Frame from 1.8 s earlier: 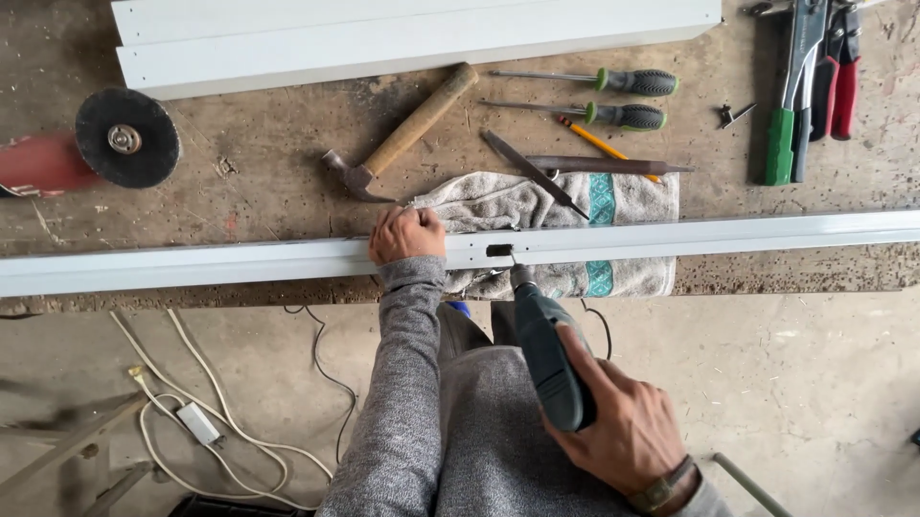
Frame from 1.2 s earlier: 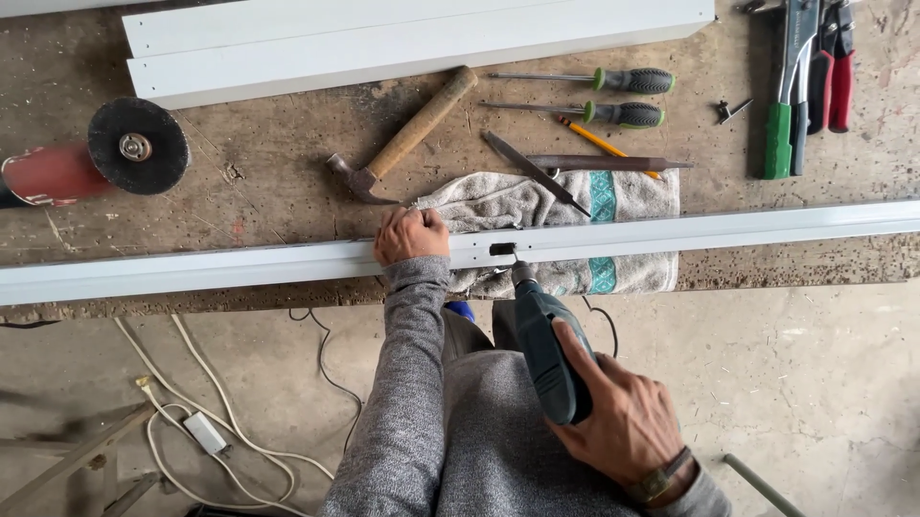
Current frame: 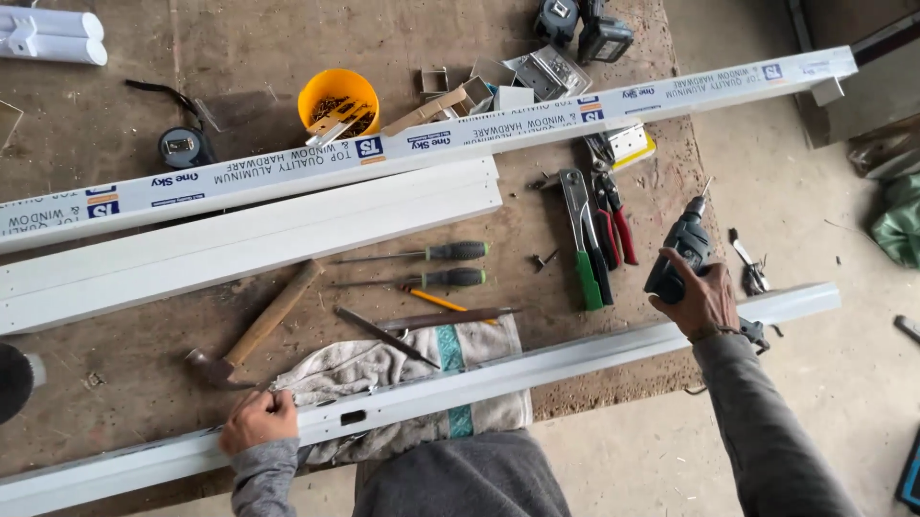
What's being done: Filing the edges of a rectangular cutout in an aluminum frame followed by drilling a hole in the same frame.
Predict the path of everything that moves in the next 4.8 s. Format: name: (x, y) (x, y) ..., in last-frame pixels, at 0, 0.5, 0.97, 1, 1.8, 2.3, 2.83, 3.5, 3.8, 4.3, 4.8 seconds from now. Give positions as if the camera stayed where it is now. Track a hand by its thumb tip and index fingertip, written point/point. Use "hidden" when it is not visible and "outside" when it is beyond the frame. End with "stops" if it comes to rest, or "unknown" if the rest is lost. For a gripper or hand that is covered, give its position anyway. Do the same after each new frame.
dark teal electric drill: (680, 254) (665, 241) (650, 276) stops
flat metal file: (387, 336) (387, 336) (387, 336) (387, 336) (374, 444) (379, 457) (365, 458) (360, 444) (351, 443) (358, 446) (349, 451)
left hand: (277, 394)/(284, 416) (280, 394)/(280, 412) (275, 392)/(279, 420) (274, 392)/(279, 420) (352, 444)/(333, 400) (353, 439)/(324, 407) (320, 430)/(318, 413) (310, 429)/(309, 410) (310, 428)/(309, 409) (324, 429)/(316, 409) (324, 426)/(314, 409)
right hand: (653, 304)/(664, 252) (647, 289)/(658, 239) (444, 340)/(443, 324) (425, 347)/(424, 328) (404, 469)/(384, 438) (392, 491)/(384, 448) (374, 488)/(367, 456) (353, 482)/(360, 447) (340, 477)/(353, 440) (357, 477)/(364, 442) (336, 482)/(349, 445)

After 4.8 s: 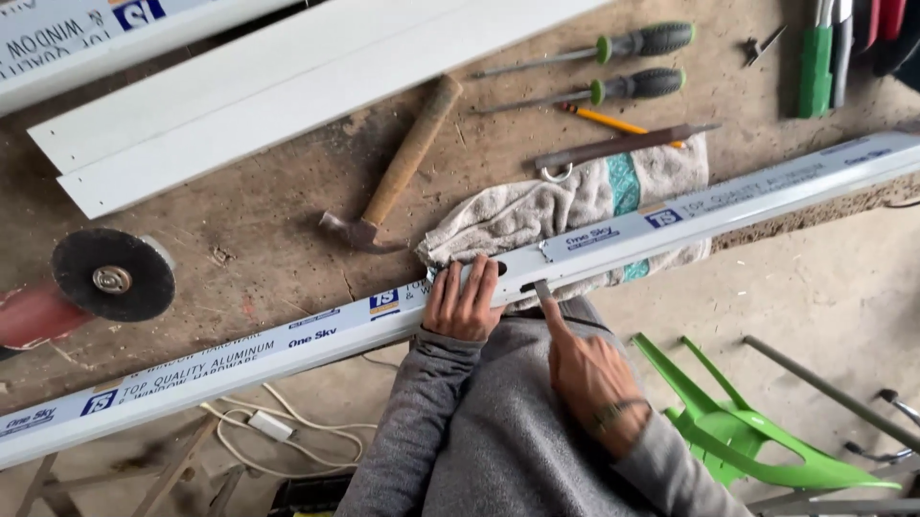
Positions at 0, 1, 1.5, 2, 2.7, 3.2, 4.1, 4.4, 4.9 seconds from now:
left hand: (507, 280)/(495, 263) (500, 280)/(499, 262) (509, 282)/(497, 263) (528, 296)/(496, 263) (514, 281)/(497, 259) (515, 278)/(494, 261) (510, 281)/(500, 263) stops
right hand: (544, 336)/(536, 296) (551, 339)/(542, 295) (545, 335)/(538, 287) (551, 338)/(542, 288) (545, 332)/(534, 288) (559, 358)/(554, 320) (551, 330)/(542, 292) (540, 327)/(533, 290) (553, 349)/(540, 303)

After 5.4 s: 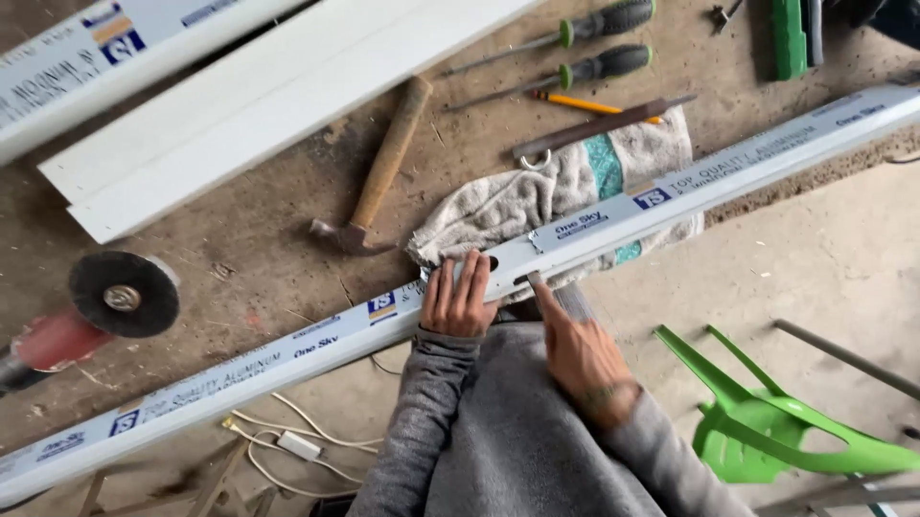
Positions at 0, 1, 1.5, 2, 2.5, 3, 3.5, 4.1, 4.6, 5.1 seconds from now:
flat metal file: (542, 293) (553, 305) (543, 292) (544, 293) (538, 281) (600, 285) (548, 279) (528, 270) (584, 266) (537, 277)
left hand: (494, 279)/(488, 260) (518, 282)/(484, 256) (515, 279)/(485, 255) (511, 274)/(486, 256) (511, 274)/(486, 251) (507, 285)/(477, 250) (504, 275)/(481, 252) (502, 260)/(476, 257) (509, 276)/(482, 249) (502, 272)/(481, 255)
right hand: (550, 335)/(539, 290) (572, 344)/(554, 308) (555, 325)/(541, 292) (555, 317)/(540, 290) (550, 316)/(528, 278) (616, 318)/(604, 285) (568, 303)/(546, 284) (545, 280)/(530, 274) (622, 283)/(593, 269) (559, 288)/(541, 285)

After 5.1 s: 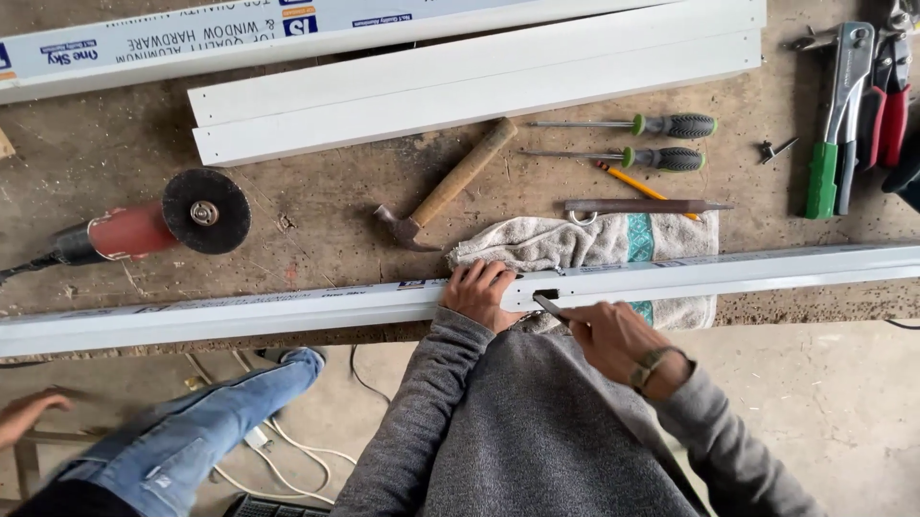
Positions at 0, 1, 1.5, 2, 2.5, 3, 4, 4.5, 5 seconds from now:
flat metal file: (556, 312) (549, 298) (548, 297) (550, 300) (592, 309) (557, 309) (553, 307) (554, 315) (554, 300)
right hand: (574, 327)/(557, 321) (566, 306)/(561, 310) (564, 303)/(566, 315) (563, 313)/(566, 322) (629, 316)/(600, 310) (572, 315)/(562, 317) (566, 335)/(552, 323) (555, 340)/(544, 331) (570, 299)/(566, 307)

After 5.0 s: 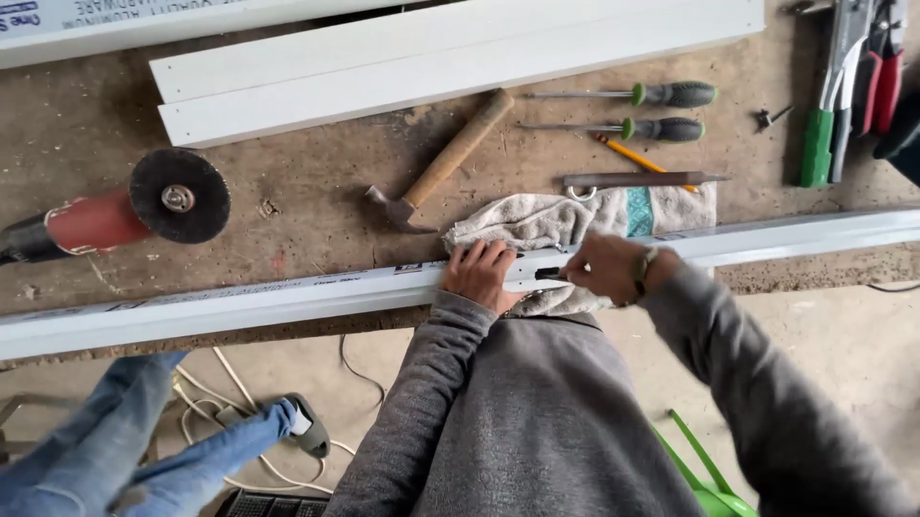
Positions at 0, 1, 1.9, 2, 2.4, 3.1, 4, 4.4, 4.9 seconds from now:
flat metal file: (555, 276) (564, 281) (609, 275) (603, 277) (562, 284) (551, 274) (562, 283) (548, 276) (566, 276)
right hand: (571, 275)/(567, 282) (570, 284)/(565, 292) (641, 289)/(616, 281) (635, 292)/(610, 280) (582, 294)/(563, 284) (564, 281)/(550, 278) (581, 297)/(565, 285) (564, 290)/(557, 282) (574, 287)/(563, 281)

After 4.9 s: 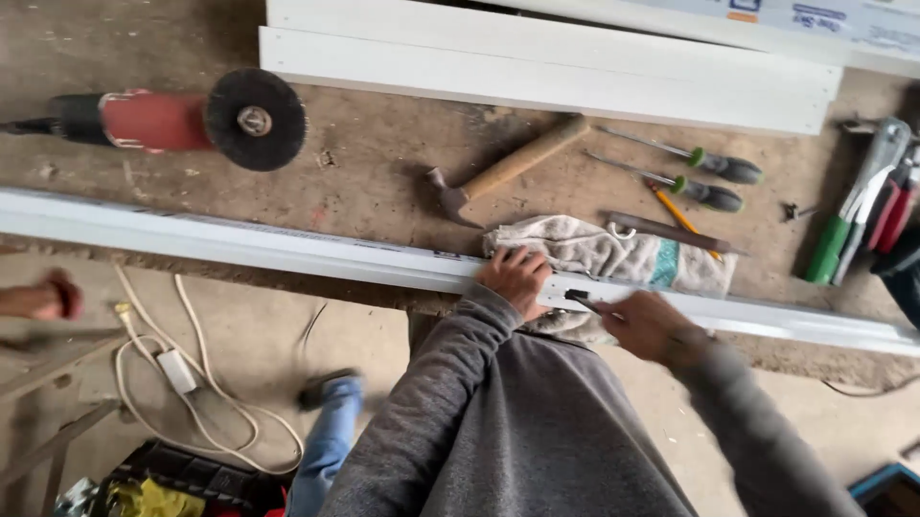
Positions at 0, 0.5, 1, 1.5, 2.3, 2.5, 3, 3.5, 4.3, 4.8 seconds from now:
flat metal file: (591, 306) (648, 302) (602, 303) (604, 304) (596, 304) (592, 300) (586, 296) (597, 299) stops
left hand: (548, 302)/(542, 274) (547, 306)/(540, 267) (553, 300)/(544, 259) (545, 286)/(542, 268) (559, 299)/(549, 253) (545, 282)/(539, 267) (540, 278)/(540, 271) (558, 300)/(548, 252) (539, 288)/(542, 261) (541, 286)/(547, 264)
right hand: (598, 318)/(585, 310) (683, 335)/(651, 298) (628, 314)/(603, 301) (637, 320)/(610, 307) (627, 317)/(600, 302) (616, 314)/(592, 302) (611, 312)/(594, 304) (613, 313)/(590, 298) (629, 306)/(605, 304) (607, 316)/(595, 306)

